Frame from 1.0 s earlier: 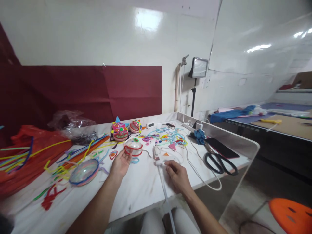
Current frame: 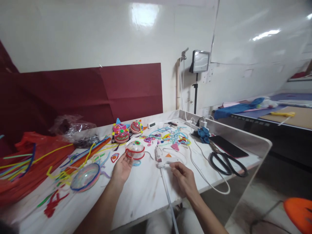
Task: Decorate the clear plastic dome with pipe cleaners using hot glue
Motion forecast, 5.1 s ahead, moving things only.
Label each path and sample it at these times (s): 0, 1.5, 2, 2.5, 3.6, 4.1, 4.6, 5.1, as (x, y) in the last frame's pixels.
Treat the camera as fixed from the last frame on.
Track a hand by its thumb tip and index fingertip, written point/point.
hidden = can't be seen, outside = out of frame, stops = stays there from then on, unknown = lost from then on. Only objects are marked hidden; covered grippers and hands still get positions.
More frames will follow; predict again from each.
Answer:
white hot glue gun: (165, 155) (162, 155) (161, 155) hidden (154, 144) (147, 142) stops
left hand: (126, 155)/(126, 149) (127, 155)/(127, 150) (128, 155)/(127, 150) (128, 154)/(127, 152) (129, 151)/(128, 153) (133, 152)/(131, 154) stops
right hand: (172, 168)/(170, 168) (174, 164)/(166, 161) (172, 164)/(166, 160) unknown

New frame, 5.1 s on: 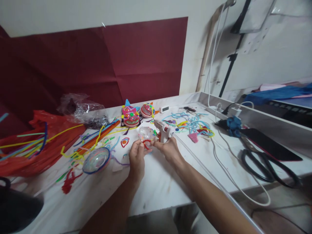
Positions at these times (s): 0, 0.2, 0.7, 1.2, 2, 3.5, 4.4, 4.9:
left hand: (145, 141)/(143, 142) (144, 140)/(141, 141) (142, 138)/(138, 138) (144, 139)/(141, 139) (147, 142)/(144, 142) stops
right hand: (150, 139)/(153, 132) (149, 139)/(151, 130) (146, 137)/(149, 129) (148, 138)/(151, 129) (150, 142)/(155, 141) (150, 142)/(156, 137) (149, 142)/(155, 139) (149, 142)/(155, 140)

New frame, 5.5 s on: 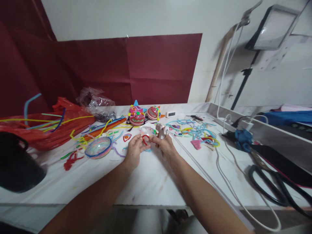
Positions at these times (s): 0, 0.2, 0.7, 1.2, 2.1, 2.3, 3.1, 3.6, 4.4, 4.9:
clear plastic dome with red pipe cleaner trim: (147, 135) (147, 135) (147, 136) (147, 135) (145, 130) (146, 130) (148, 129) (150, 128) (131, 120) (131, 123)
white hot glue gun: (162, 131) (162, 131) (162, 131) (162, 131) (165, 132) (165, 132) (168, 129) (168, 130) (169, 121) (157, 133)
left hand: (145, 136)/(142, 137) (145, 136)/(143, 138) (145, 137)/(144, 138) (146, 137)/(144, 138) (136, 135)/(136, 132) (136, 136)/(136, 132) (137, 137)/(138, 129) (139, 135)/(138, 131) (121, 129)/(120, 120) (129, 127)/(124, 127)
right hand: (149, 137)/(154, 135) (149, 136)/(155, 134) (149, 137)/(154, 137) (149, 137)/(154, 138) (151, 135)/(157, 134) (151, 136)/(158, 134) (154, 131)/(161, 132) (155, 129)/(162, 130) (169, 116)/(162, 125) (152, 132)/(149, 145)

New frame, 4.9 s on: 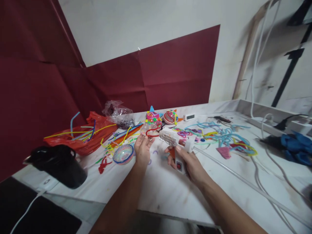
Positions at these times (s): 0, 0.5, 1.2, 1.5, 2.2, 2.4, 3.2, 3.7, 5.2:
clear plastic dome with red pipe cleaner trim: (150, 131) (149, 134) (161, 138) (158, 136) (163, 134) (164, 134) (166, 136) (166, 138) (164, 135)
white hot glue gun: (176, 144) (170, 148) (184, 142) (188, 140) (196, 145) (203, 152) (206, 161) (192, 169) (186, 167)
left hand: (148, 135)/(144, 134) (151, 135)/(146, 136) (163, 141)/(154, 139) (161, 141)/(148, 131) (167, 142)/(162, 137) (168, 144)/(164, 138) (167, 147)/(166, 138) (163, 144)/(163, 136) (163, 146)/(163, 136)
right hand: (172, 144)/(169, 154) (167, 151)/(162, 158) (169, 143)/(175, 148) (175, 140)/(179, 143) (187, 152)/(186, 154) (192, 159)/(192, 161) (197, 170)/(195, 170) (185, 176)/(189, 177) (180, 172)/(186, 179)

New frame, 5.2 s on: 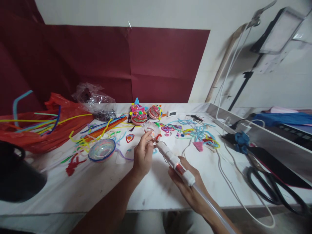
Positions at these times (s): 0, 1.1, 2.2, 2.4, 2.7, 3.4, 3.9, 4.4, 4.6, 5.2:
clear plastic dome with red pipe cleaner trim: (153, 131) (152, 131) (152, 133) (152, 133) (151, 135) (149, 134) (152, 135) (152, 136) stops
white hot glue gun: (174, 162) (175, 162) (179, 162) (183, 163) (187, 155) (177, 148) (174, 150) (193, 156) stops
left hand: (152, 141)/(152, 131) (152, 141)/(151, 131) (152, 141)/(149, 131) (152, 140)/(149, 131) (151, 140)/(149, 131) (149, 137)/(145, 130) (152, 140)/(148, 131) (153, 142)/(151, 132) stops
right hand: (169, 168)/(174, 173) (171, 167)/(174, 174) (172, 169)/(171, 168) (172, 168)/(170, 166) (177, 163)/(176, 161) (185, 159)/(182, 152) (175, 147)/(171, 145) (159, 137)/(154, 139) (158, 138)/(154, 141) (158, 138)/(156, 142)

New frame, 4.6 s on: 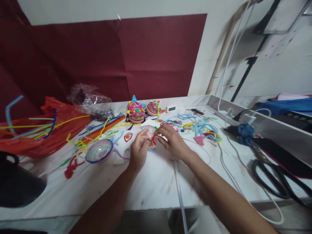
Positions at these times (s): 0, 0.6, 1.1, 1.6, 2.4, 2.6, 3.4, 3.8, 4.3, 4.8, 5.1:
left hand: (150, 142)/(149, 131) (152, 142)/(149, 132) (152, 140)/(149, 132) (152, 141)/(149, 132) (152, 139)/(144, 131) (153, 140)/(145, 131) (152, 140)/(142, 129) (152, 139)/(142, 129) (153, 138)/(143, 130) (155, 140)/(145, 131) (156, 141)/(146, 131)
right hand: (155, 136)/(151, 139) (155, 136)/(153, 140) (155, 136)/(153, 140) (155, 136)/(154, 140) (154, 139)/(154, 137) (155, 139)/(155, 137) (156, 140)/(156, 137) stops

